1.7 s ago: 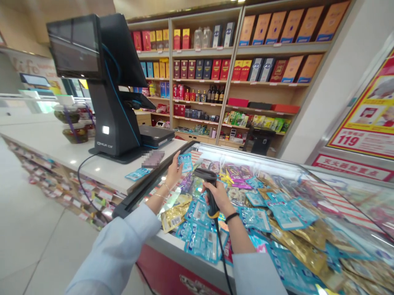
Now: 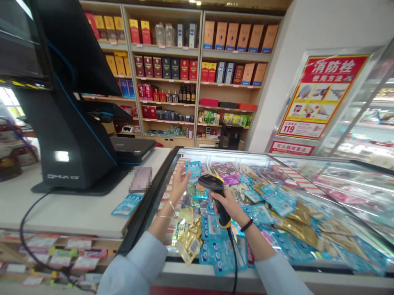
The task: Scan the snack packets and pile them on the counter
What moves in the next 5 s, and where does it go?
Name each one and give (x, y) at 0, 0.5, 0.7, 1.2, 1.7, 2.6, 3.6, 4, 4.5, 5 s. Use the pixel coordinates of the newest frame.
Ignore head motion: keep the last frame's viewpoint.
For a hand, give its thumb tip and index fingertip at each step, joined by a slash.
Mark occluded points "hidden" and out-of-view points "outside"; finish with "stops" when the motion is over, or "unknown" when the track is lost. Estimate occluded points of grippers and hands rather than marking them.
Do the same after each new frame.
black and yellow barcode scanner: (217, 195) (220, 201) (221, 202) (220, 203) (285, 196) (337, 225) (225, 188) (207, 190) (210, 191) (211, 192)
blue snack packet: (193, 171) (193, 171) (191, 170) (194, 173) (240, 184) (279, 196) (274, 196) stops
blue snack packet: hidden hidden hidden hidden hidden (216, 194) (206, 180) (183, 168) (181, 169) (179, 170)
left hand: (191, 171)/(187, 163) (191, 171)/(189, 166) (191, 171)/(189, 166) (192, 173)/(190, 169) (237, 182)/(235, 171) (278, 209)/(270, 192) (202, 181)/(199, 179) (178, 165)/(177, 164) (175, 164)/(173, 162) (174, 166)/(175, 163)
right hand: (210, 193)/(212, 199) (212, 200)/(215, 210) (213, 201)/(215, 211) (213, 201)/(214, 207) (281, 190)/(275, 192) (334, 218)/(328, 220) (221, 184)/(220, 188) (201, 188)/(202, 192) (204, 191)/(203, 193) (205, 192)/(206, 195)

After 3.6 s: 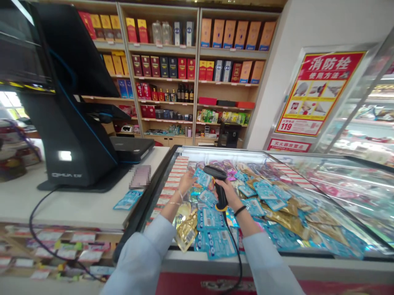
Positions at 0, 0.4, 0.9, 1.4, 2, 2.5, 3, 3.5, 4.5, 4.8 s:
black and yellow barcode scanner: (219, 184) (202, 185) (204, 186) (205, 187) (204, 189) (205, 189) (204, 189) (205, 189) (204, 188) (204, 186)
blue snack packet: (203, 177) (180, 166) (178, 166) (176, 167) (179, 164) stops
left hand: (199, 177)/(196, 176) (175, 163)/(174, 162) (172, 162)/(171, 160) (171, 163)/(172, 160) (177, 166)/(177, 163) (177, 165)/(170, 155) stops
right hand: (215, 179)/(214, 183) (197, 183)/(198, 187) (199, 186)/(198, 188) (200, 186)/(201, 190) stops

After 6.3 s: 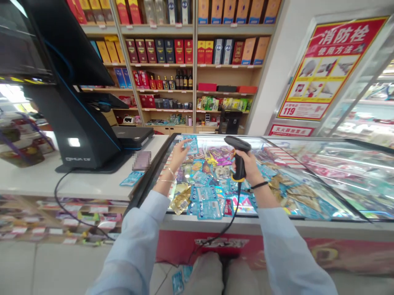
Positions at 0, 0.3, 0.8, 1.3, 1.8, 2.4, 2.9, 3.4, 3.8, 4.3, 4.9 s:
black and yellow barcode scanner: (239, 156) (289, 158) (307, 182) (306, 181) (240, 156) (208, 162) (208, 162) (200, 169) (200, 169) (201, 169) (211, 162)
blue snack packet: (191, 145) (244, 140) (266, 169) (253, 168) stops
blue snack packet: (202, 179) (202, 179) (202, 179) (202, 179) (202, 179) (200, 177) (185, 159) (169, 148) (170, 148) (171, 148) (177, 150)
left hand: (190, 147)/(192, 141) (239, 144)/(248, 134) (259, 165)/(259, 162) (251, 158)/(251, 158) (197, 154)/(200, 154) (204, 180)/(201, 174) (185, 159)/(182, 160) (167, 150)/(164, 149) (168, 150)/(165, 149) (168, 150)/(166, 149) (174, 151)/(170, 148)
right hand: (235, 151)/(233, 152) (285, 152)/(280, 153) (305, 175)/(302, 177) (302, 174)/(300, 176) (237, 152)/(236, 155) (204, 158)/(205, 162) (205, 159)/(204, 162) (195, 167)/(196, 171) (196, 167)/(197, 171) (196, 167)/(197, 172) (208, 157)/(206, 162)

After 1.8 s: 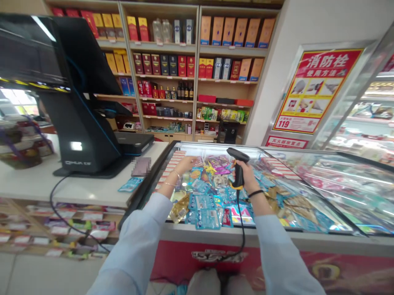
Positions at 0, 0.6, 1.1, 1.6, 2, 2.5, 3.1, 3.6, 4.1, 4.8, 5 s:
black and yellow barcode scanner: (238, 165) (207, 170) (207, 170) (199, 176) (199, 177) (200, 177) (210, 170) (285, 175) (298, 194) (289, 181) (252, 168)
blue snack packet: (201, 186) (199, 185) (185, 166) (170, 155) (170, 155) (171, 155) (177, 157) (245, 162) (252, 178) stops
left hand: (196, 162)/(200, 162) (202, 188)/(199, 182) (184, 166)/(181, 167) (167, 157)/(164, 156) (168, 157)/(165, 156) (168, 157)/(166, 156) (174, 158)/(171, 155) (243, 161)/(249, 160) (261, 182)/(258, 176) (222, 151)/(222, 142) (204, 170)/(204, 163)
right hand: (236, 161)/(234, 163) (203, 166)/(204, 170) (204, 167)/(204, 169) (195, 174)/(196, 178) (195, 175)/(196, 179) (195, 175)/(196, 180) (208, 165)/(205, 170) (287, 168)/(281, 172) (302, 187)/(294, 190) (290, 175)/(286, 178) (251, 163)/(248, 165)

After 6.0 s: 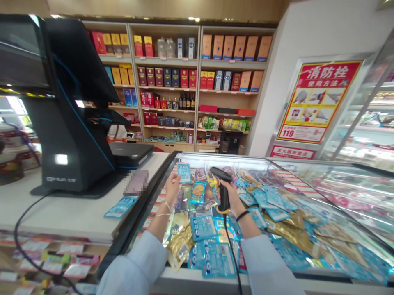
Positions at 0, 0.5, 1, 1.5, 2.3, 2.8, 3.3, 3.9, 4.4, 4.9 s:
black and yellow barcode scanner: (223, 187) (214, 194) (215, 193) (214, 194) (330, 215) (339, 230) (337, 230) (280, 200) (233, 180) (220, 191)
blue snack packet: (183, 173) (178, 169) (179, 168) (180, 170) (277, 187) (301, 205) (299, 207) (293, 206) (287, 204) (287, 204)
blue snack packet: (204, 227) (204, 227) (204, 227) (204, 227) (204, 227) (204, 227) (204, 227) (204, 227) (203, 187) (178, 174)
left hand: (181, 175)/(179, 179) (175, 172)/(174, 177) (176, 172)/(175, 177) (176, 173)/(174, 177) (255, 183)/(252, 173) (273, 204)/(277, 201) (273, 205)/(277, 201) (198, 225)/(199, 215) (201, 186)/(198, 182) (178, 176)/(177, 171)
right hand: (220, 181)/(218, 186) (210, 188)/(209, 194) (211, 187)/(210, 193) (210, 188)/(208, 191) (331, 207)/(318, 207) (341, 224)/(329, 221) (342, 223)/(330, 222) (282, 194)/(273, 193) (231, 174)/(228, 178) (217, 184)/(215, 188)

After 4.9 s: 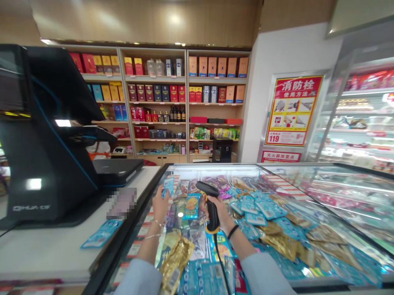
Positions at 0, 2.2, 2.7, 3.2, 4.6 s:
black and yellow barcode scanner: (211, 202) (289, 223) (332, 242) (330, 242) (290, 223)
blue snack packet: (167, 188) hidden (255, 200) (262, 206) (256, 207)
right hand: (207, 195)/(206, 200) (286, 214)/(278, 213) (334, 235)/(322, 231) (335, 237)/(320, 231) (292, 218)/(281, 215)

